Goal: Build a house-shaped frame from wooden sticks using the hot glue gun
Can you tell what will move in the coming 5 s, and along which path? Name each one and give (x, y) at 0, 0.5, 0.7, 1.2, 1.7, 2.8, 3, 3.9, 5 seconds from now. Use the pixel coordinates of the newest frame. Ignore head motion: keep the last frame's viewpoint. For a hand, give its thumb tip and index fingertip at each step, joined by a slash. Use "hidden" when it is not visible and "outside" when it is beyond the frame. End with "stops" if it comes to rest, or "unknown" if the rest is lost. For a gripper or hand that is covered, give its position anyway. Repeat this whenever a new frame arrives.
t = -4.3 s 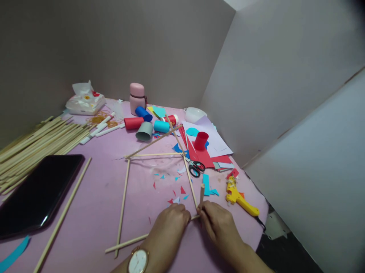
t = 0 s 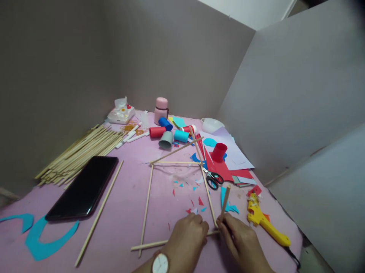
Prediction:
single wooden stick: (225, 204) (223, 203) (223, 203) (222, 203) (221, 204) (221, 203) (223, 201) (223, 202) (216, 205)
left hand: (202, 237)/(205, 237) (202, 238)/(206, 237) (202, 237)/(205, 237) (201, 238)/(205, 238) (201, 236)/(206, 239) (202, 235)/(205, 239) (202, 235)/(205, 239) (204, 238)/(207, 238) (220, 229)/(222, 209)

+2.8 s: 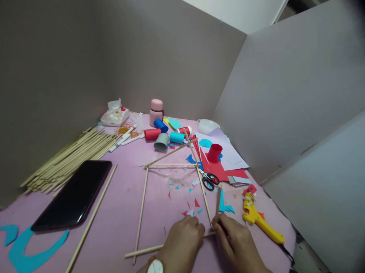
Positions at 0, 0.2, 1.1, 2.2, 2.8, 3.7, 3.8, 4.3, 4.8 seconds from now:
single wooden stick: (217, 204) (219, 202) (219, 203) (213, 207) (211, 207) (205, 203) (205, 203) (222, 194) (227, 201)
left hand: (198, 238)/(202, 242) (199, 238)/(202, 242) (201, 241)/(204, 241) (215, 232)/(218, 210) (213, 230)/(217, 213) (213, 225)/(212, 210) (213, 225)/(213, 209) (200, 240)/(205, 234) (200, 262)/(205, 266)
right hand: (216, 223)/(215, 232) (216, 223)/(215, 233) (216, 223)/(214, 232) (216, 224)/(214, 233) (215, 225)/(211, 230) (232, 218)/(225, 216) (221, 222)/(216, 215) (218, 219)/(217, 234) (216, 228)/(217, 240)

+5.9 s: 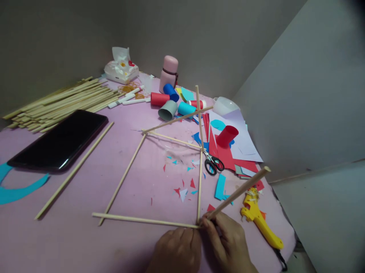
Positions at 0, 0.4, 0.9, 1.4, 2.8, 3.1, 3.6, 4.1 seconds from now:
single wooden stick: (234, 196) (207, 186) (201, 183) (173, 186) (230, 172) (225, 174) (233, 186) (222, 183)
house-shaped wooden stick frame: (167, 168) (167, 168) (167, 168) (167, 168) (163, 160) stops
left hand: (185, 242)/(198, 240) (186, 240)/(198, 238) (192, 234)/(197, 240) (190, 209)/(186, 190) (188, 213)/(189, 216) (187, 218)/(186, 214) (191, 215)/(187, 219) (198, 210)/(190, 217)
right hand: (206, 222)/(202, 228) (204, 221)/(199, 222) (204, 221)/(199, 222) (220, 210)/(211, 214) (210, 202)/(204, 207) (205, 202)/(200, 208) (203, 209)/(198, 215) (200, 209)/(196, 213)

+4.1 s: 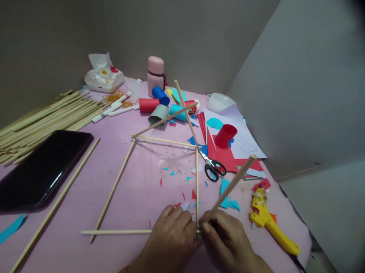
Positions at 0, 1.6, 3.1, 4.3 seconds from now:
single wooden stick: (227, 193) hidden (219, 180) (229, 193)
right hand: (205, 226)/(202, 232) (216, 206)/(205, 219) (209, 223)/(211, 228) (208, 225)/(206, 234)

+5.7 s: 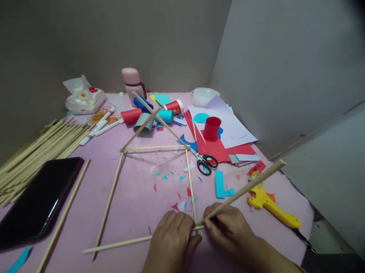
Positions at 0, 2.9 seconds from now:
single wooden stick: (241, 193) (236, 179)
right hand: (208, 221)/(205, 231) (210, 227)/(212, 235)

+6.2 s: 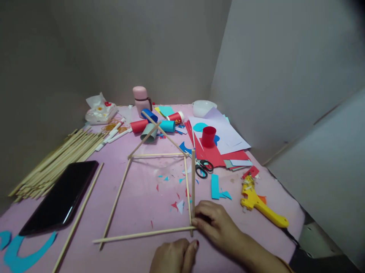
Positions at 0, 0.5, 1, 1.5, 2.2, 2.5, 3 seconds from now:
single wooden stick: (193, 186) (180, 191) (176, 196) (164, 197) (168, 198) (175, 194) (171, 193)
right hand: (192, 220)/(196, 227) (190, 222)/(191, 230) (202, 198)/(198, 208) (198, 207)/(197, 217) (191, 233)/(193, 221) (191, 230)/(193, 228) (191, 234)/(192, 226)

